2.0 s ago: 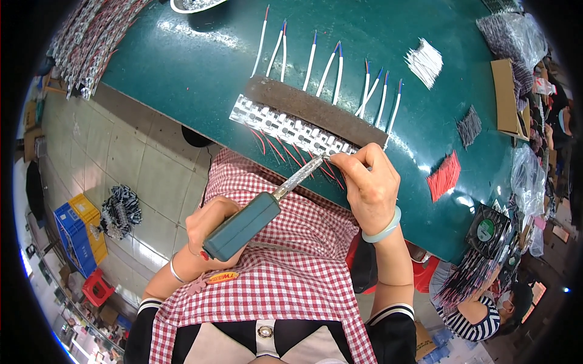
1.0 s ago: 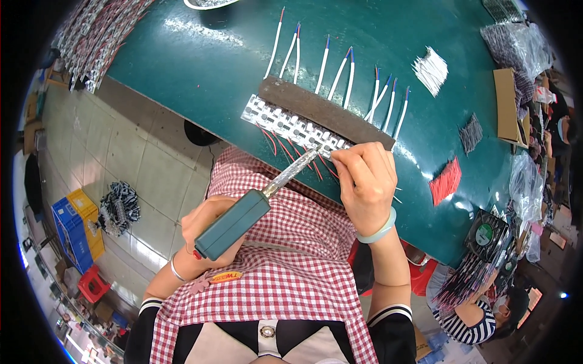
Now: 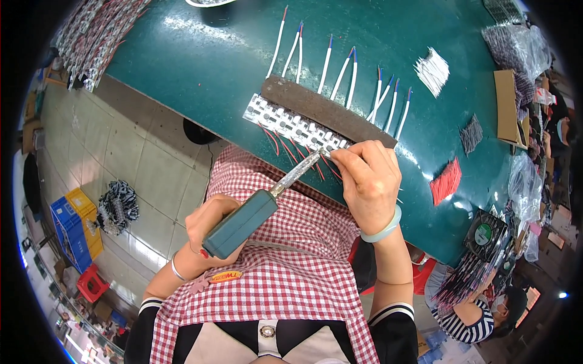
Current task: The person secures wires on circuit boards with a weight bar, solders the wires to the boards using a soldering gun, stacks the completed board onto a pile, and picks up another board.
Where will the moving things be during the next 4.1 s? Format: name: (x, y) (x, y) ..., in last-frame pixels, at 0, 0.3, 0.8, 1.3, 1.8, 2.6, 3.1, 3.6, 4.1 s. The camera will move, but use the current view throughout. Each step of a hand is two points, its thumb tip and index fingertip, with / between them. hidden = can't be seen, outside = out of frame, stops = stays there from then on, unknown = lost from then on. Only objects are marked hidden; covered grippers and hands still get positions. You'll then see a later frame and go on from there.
green soldering gun: (254, 211) (248, 216) (235, 209) (248, 212) (235, 205) (231, 208) (244, 210) (251, 210) (240, 211)
small bunch of short white wires: hidden hidden hidden hidden (431, 85) (333, 152) (323, 156) stops
left hand: (247, 220)/(241, 210) (245, 219)/(238, 210) (236, 219)/(237, 208) (249, 218)/(245, 203) (236, 213)/(232, 196) (232, 217)/(226, 201) (238, 219)/(232, 206) (241, 219)/(235, 208) (234, 216)/(229, 209)

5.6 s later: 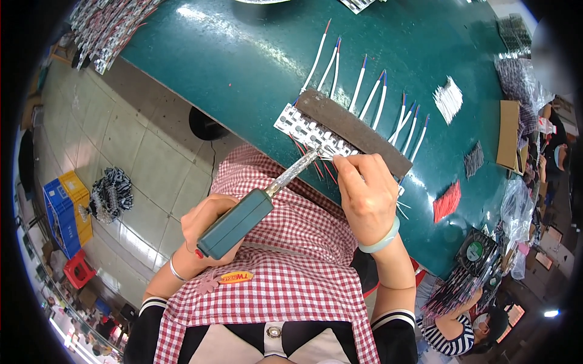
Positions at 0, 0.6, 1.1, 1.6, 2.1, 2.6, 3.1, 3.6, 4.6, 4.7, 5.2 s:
green soldering gun: (251, 210) (242, 215) (226, 202) (233, 204) (238, 204) (243, 205) (229, 209) (222, 197) (231, 204) (232, 203) (211, 195)
small bunch of short white wires: (329, 159) (329, 159) (348, 177) (315, 150) (316, 151) (315, 151) (316, 152) (314, 143) (310, 140) (309, 140) hidden
left hand: (243, 218)/(237, 205) (238, 217)/(234, 211) (228, 212)/(225, 197) (228, 212)/(224, 199) (229, 213)/(226, 203) (230, 216)/(226, 203) (227, 214)/(222, 200) (222, 211)/(218, 199) (226, 216)/(222, 207) (227, 216)/(223, 206) (219, 210)/(217, 197)
right hand: (343, 179)/(340, 157) (343, 180)/(338, 157) (362, 190)/(360, 176) (331, 158)/(328, 150) (334, 158)/(328, 152) (334, 157)/(327, 150) (334, 156)/(329, 150) (327, 152)/(324, 143) (325, 152)/(321, 141) (323, 151)/(321, 141) (366, 163)/(369, 154)

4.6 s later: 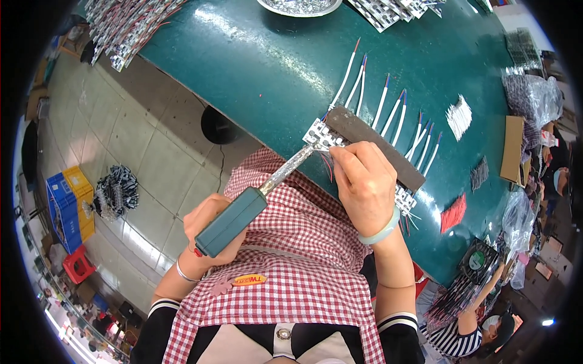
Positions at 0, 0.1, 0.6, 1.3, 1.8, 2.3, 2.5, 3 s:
green soldering gun: (246, 208) (247, 207) (225, 199) (211, 175) (197, 161) (180, 150) (164, 140) (131, 165)
brown metal weight bar: (377, 146) (377, 146) (377, 146) (376, 144) (401, 56) stops
white circuit board strip with wires: (337, 145) (337, 145) (337, 145) (337, 145) (337, 145) (374, 176) (364, 195) hidden
left hand: (240, 220)/(237, 211) (241, 220)/(238, 210) (233, 213)/(232, 201) (223, 199)/(215, 187) (213, 189)/(201, 169) (195, 177)/(185, 164) (179, 167)/(169, 153) (145, 179)/(133, 173)
right hand: (339, 162)/(336, 151) (337, 161)/(336, 151) (377, 173)/(381, 165) (364, 152)/(372, 122) (397, 59)/(393, 36) (328, 195)/(338, 158) (341, 192)/(331, 170) unknown

